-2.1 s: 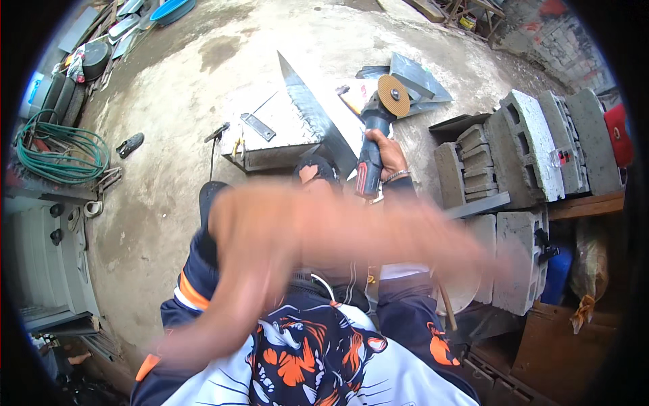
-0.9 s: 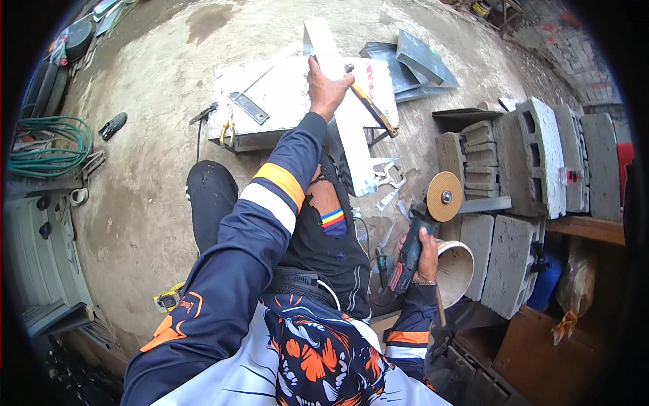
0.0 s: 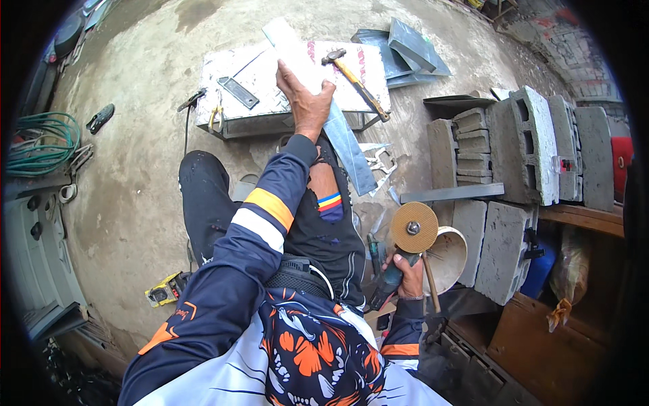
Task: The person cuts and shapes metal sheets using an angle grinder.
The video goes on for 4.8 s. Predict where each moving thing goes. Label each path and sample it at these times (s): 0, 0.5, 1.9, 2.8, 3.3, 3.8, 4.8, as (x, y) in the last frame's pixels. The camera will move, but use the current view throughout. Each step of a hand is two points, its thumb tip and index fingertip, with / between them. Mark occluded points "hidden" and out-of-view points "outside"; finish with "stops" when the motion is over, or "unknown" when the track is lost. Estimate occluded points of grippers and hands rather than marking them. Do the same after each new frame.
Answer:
angle grinder: (402, 256) (408, 256) (411, 251) (409, 246) (411, 247) (412, 243) (413, 238)
long bent metal sheet: (320, 103) (321, 97) (330, 105) (336, 104) stops
left hand: (329, 83)/(281, 60) (334, 71)/(332, 66) (344, 83)/(328, 89) (356, 84)/(334, 91) (356, 78)/(337, 83) (356, 73)/(335, 78) (357, 71)/(335, 76)
right hand: (397, 257)/(396, 249) (423, 258)/(403, 247) (401, 255)/(406, 251) (399, 249)/(406, 246) (402, 250)/(409, 247) (399, 248)/(411, 240) (401, 243)/(416, 235)

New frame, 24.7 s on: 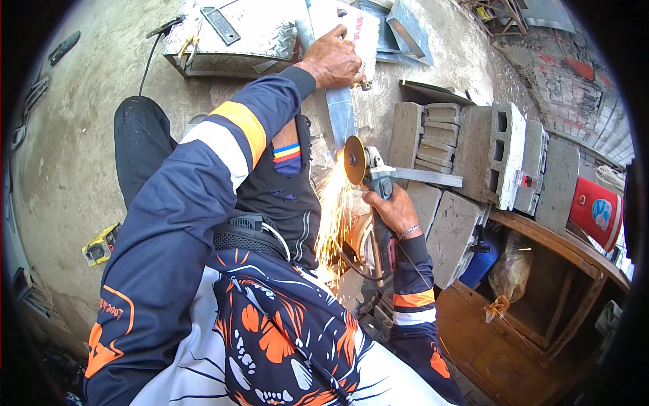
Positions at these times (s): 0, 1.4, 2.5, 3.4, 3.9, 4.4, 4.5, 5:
left hand: (362, 71)/(343, 68) (355, 73)/(334, 73) (357, 78)/(341, 75) (358, 80)/(336, 78) (358, 82)/(337, 79) stops

